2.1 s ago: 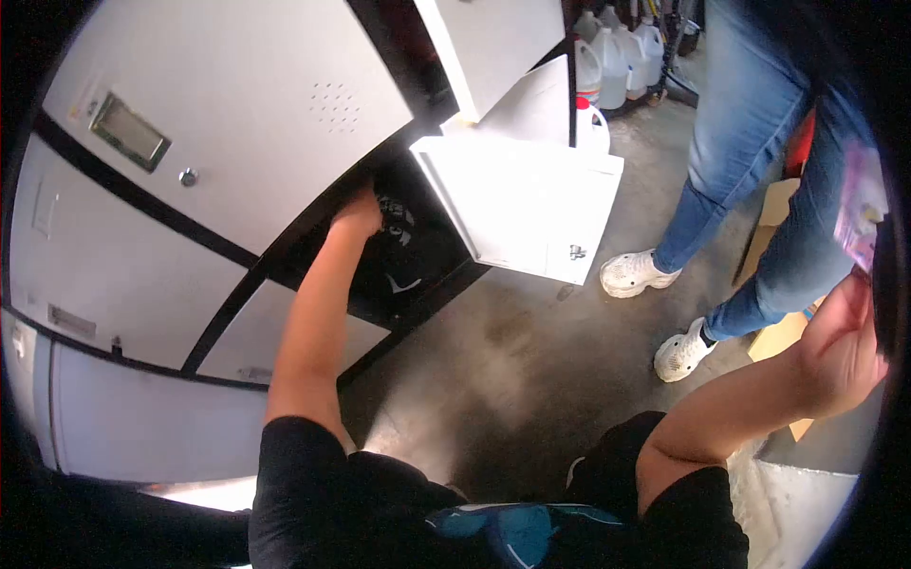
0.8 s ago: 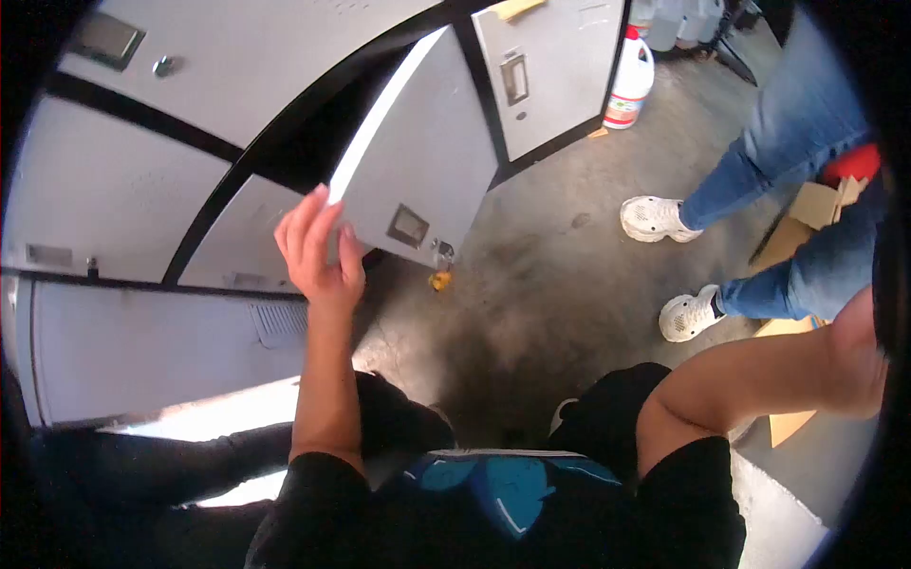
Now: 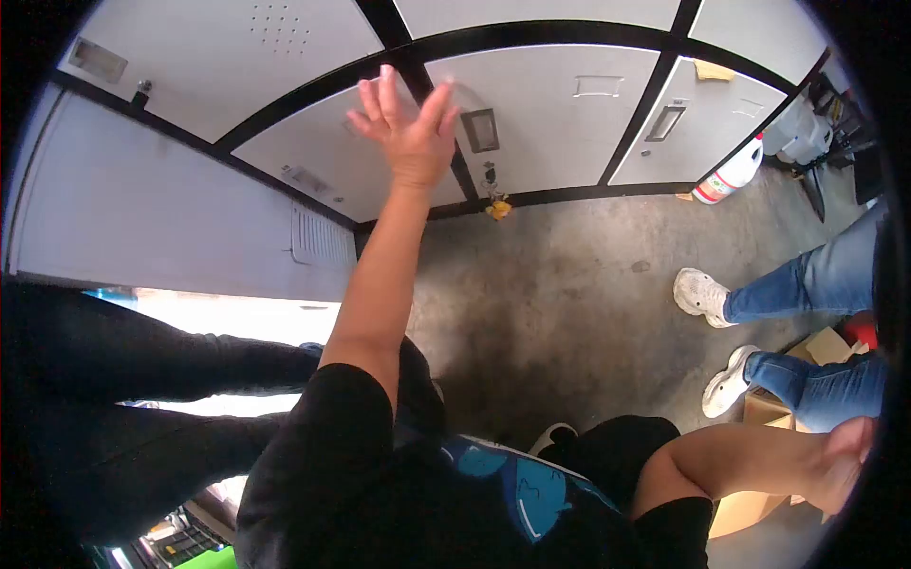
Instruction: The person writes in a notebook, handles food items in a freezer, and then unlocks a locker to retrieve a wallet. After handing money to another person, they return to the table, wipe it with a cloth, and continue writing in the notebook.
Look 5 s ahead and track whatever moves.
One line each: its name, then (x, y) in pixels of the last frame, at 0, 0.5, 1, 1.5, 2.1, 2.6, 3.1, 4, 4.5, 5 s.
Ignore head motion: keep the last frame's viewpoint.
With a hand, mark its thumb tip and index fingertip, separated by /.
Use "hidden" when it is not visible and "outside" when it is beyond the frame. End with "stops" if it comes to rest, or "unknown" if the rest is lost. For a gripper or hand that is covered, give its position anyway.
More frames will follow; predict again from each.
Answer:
keys with yellow keychain: (495, 199) (496, 195) (497, 192) (503, 199) (508, 217) (506, 209) (505, 206) (485, 184) (487, 203) (487, 203)
left hand: (455, 114)/(447, 84) (495, 177)/(477, 172) (498, 172)/(486, 186) (500, 173)/(481, 183) (505, 183)/(487, 190) (502, 179)/(484, 184) (495, 173)/(500, 185) (495, 182)/(483, 184) (478, 215)/(466, 203) (443, 193)/(434, 187)

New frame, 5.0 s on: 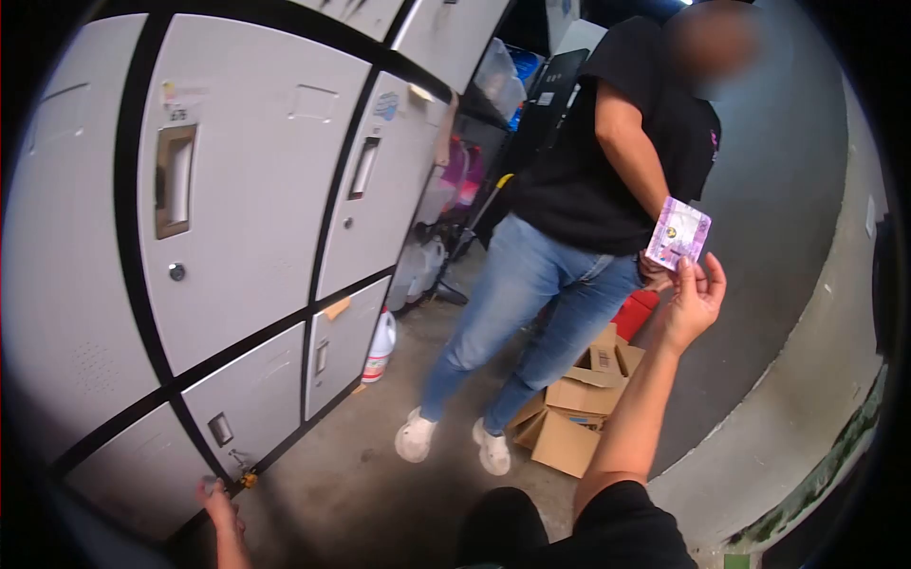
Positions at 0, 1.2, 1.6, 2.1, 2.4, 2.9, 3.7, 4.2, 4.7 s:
keys with yellow keychain: (246, 472) (246, 472) (246, 472) (246, 472) (246, 472) (246, 472) (288, 522) (337, 497) outside
folded purple banknotes: (678, 235) (637, 202) (619, 229) (604, 233) (604, 233) (604, 233) (604, 233) (604, 233) hidden
left hand: (217, 481)/(204, 480) (197, 472)/(196, 470) (197, 471)/(197, 471) (196, 472)/(196, 472) (193, 470)/(198, 466) (191, 475)/(193, 476) (193, 474)/(195, 474) (253, 496)/(244, 492) outside/(352, 553)
right hand: (685, 261)/(705, 254) (659, 209)/(667, 190) (638, 226)/(637, 216) (637, 219)/(646, 189) (461, 327)/(452, 290) (248, 459)/(254, 447) (284, 507)/(292, 509) (332, 504)/(339, 503) (382, 562)/(388, 567)

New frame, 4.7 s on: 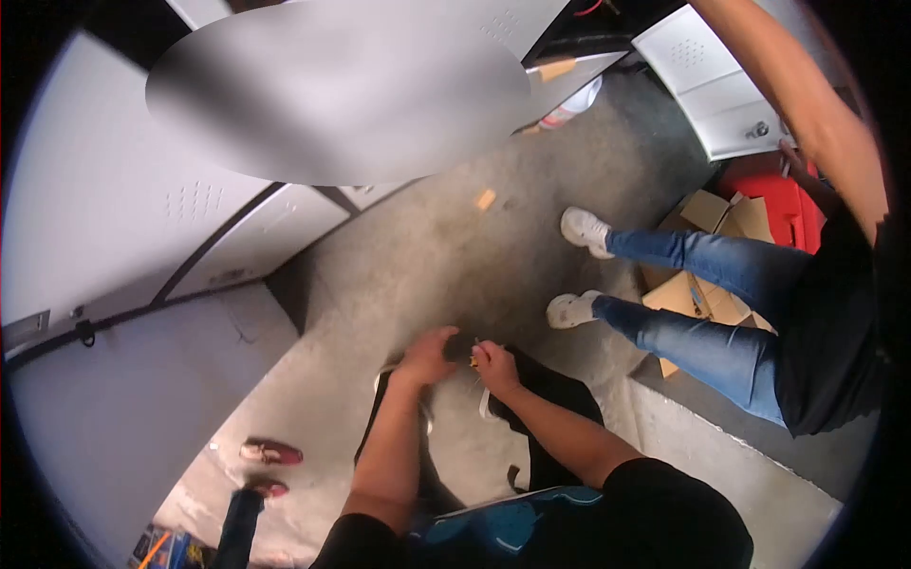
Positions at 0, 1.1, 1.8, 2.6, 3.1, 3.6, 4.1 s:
keys with yellow keychain: (475, 358) outside outside outside outside (320, 561) (296, 535)
left hand: (456, 361)/(455, 328) outside outside outside outside outside outside/(305, 552)
right hand: (476, 347)/(477, 350) (642, 445)/(637, 433) outside unknown

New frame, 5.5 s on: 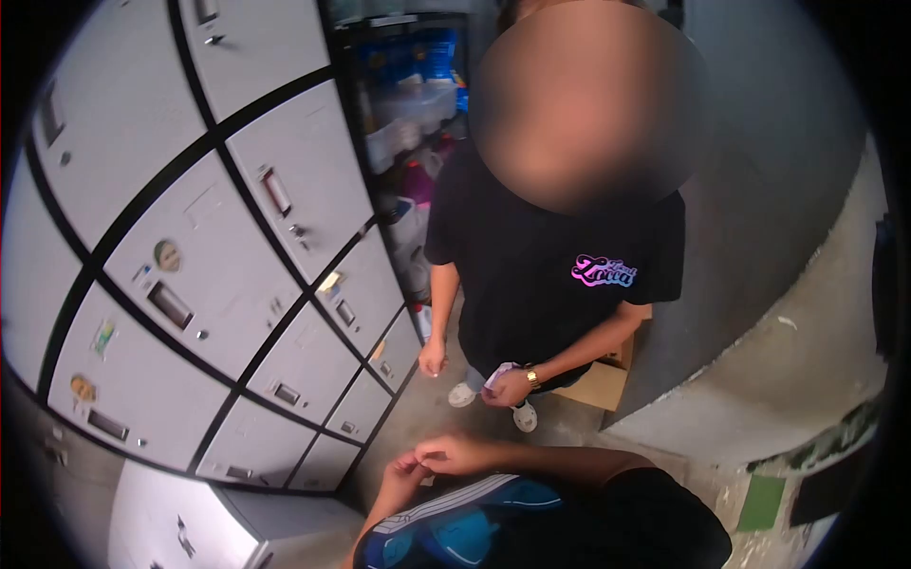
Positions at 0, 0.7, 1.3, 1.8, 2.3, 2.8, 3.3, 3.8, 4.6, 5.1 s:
keys with yellow keychain: hidden hidden outside outside outside (509, 552) hidden hidden outside outside
left hand: (427, 464)/(432, 459) (450, 501)/(458, 502) outside outside outside (503, 543)/(507, 548) (457, 549)/(460, 554) (467, 545)/(470, 553) outside outside
right hand: (427, 465)/(423, 461) (443, 507)/(445, 505) outside outside outside (498, 566)/(504, 562) (458, 562)/(467, 559) outside/(458, 563) outside outside

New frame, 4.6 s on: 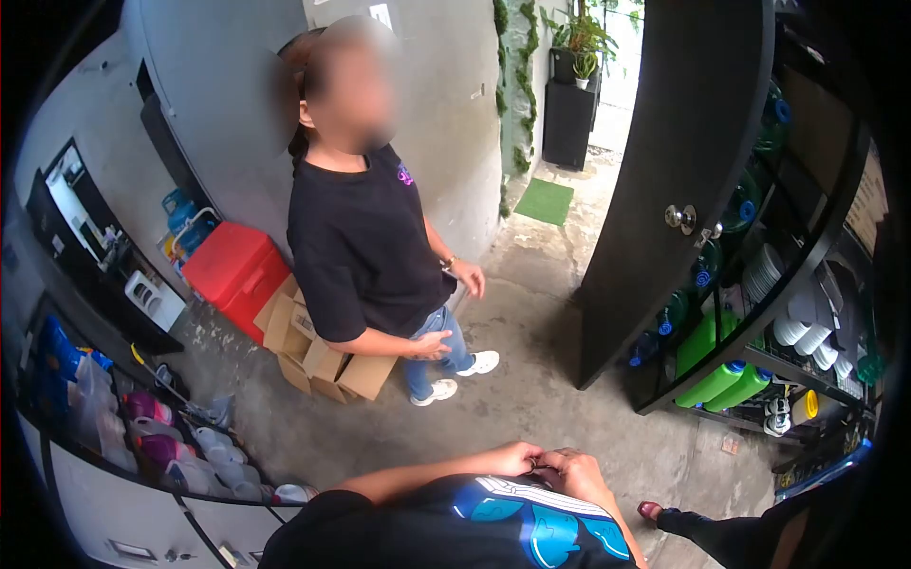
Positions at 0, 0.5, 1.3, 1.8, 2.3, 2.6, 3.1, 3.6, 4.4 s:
keys with yellow keychain: (538, 467) (567, 474) (532, 422) (498, 395) (503, 411) (498, 402) (484, 363) hidden hidden
left hand: (533, 468)/(544, 466) (553, 477)/(565, 475) (528, 428)/(534, 426) (494, 395)/(502, 401) (507, 415)/(510, 423) (502, 403)/(510, 410) (485, 378)/(495, 372) (478, 339)/(490, 333) (557, 257)/(557, 252)
right hand: (544, 474)/(541, 465) (573, 483)/(570, 475) (541, 425)/(542, 421) (502, 396)/(504, 395) (505, 409)/(504, 405) (494, 396)/(501, 394) (476, 365)/(483, 360) (473, 319)/(475, 311) (563, 235)/(564, 232)

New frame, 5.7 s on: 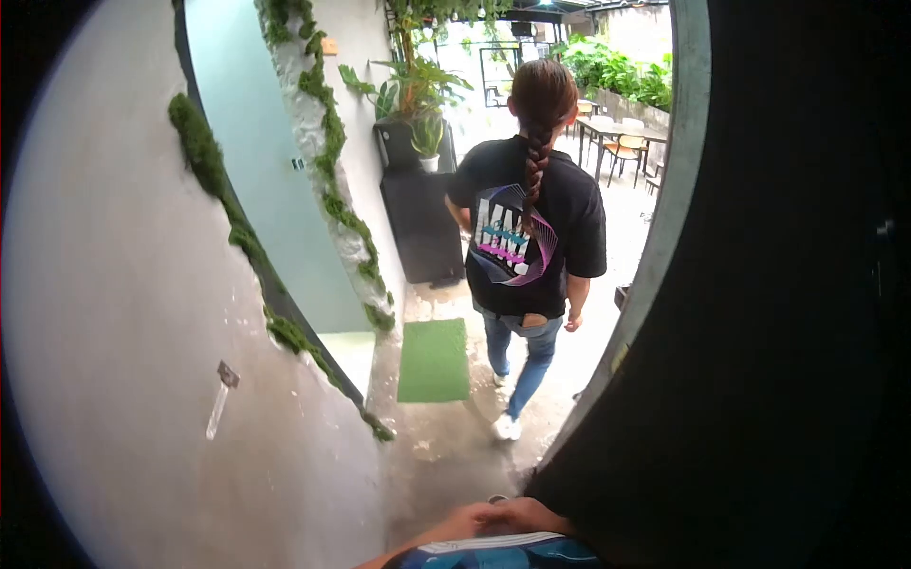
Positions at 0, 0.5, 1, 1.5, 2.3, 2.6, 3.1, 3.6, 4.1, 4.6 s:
keys with yellow keychain: hidden (516, 412) hidden hidden hidden hidden (535, 194) hidden hidden hidden
left hand: (499, 528)/(503, 519) (510, 424)/(517, 422) (552, 362)/(561, 366) (535, 280)/(538, 284) (472, 283)/(468, 288) (495, 265)/(493, 270) (533, 192)/(532, 195) (521, 228)/(518, 231) (554, 207)/(555, 208) (545, 237)/(542, 240)
right hand: (490, 528)/(482, 521) (520, 411)/(520, 405) (549, 345)/(556, 348) (534, 266)/(537, 267) (576, 149)/(572, 143) (572, 113)/(570, 109) (562, 100)/(562, 95) (581, 100)/(580, 95) (589, 97)/(589, 96) (578, 97)/(578, 93)

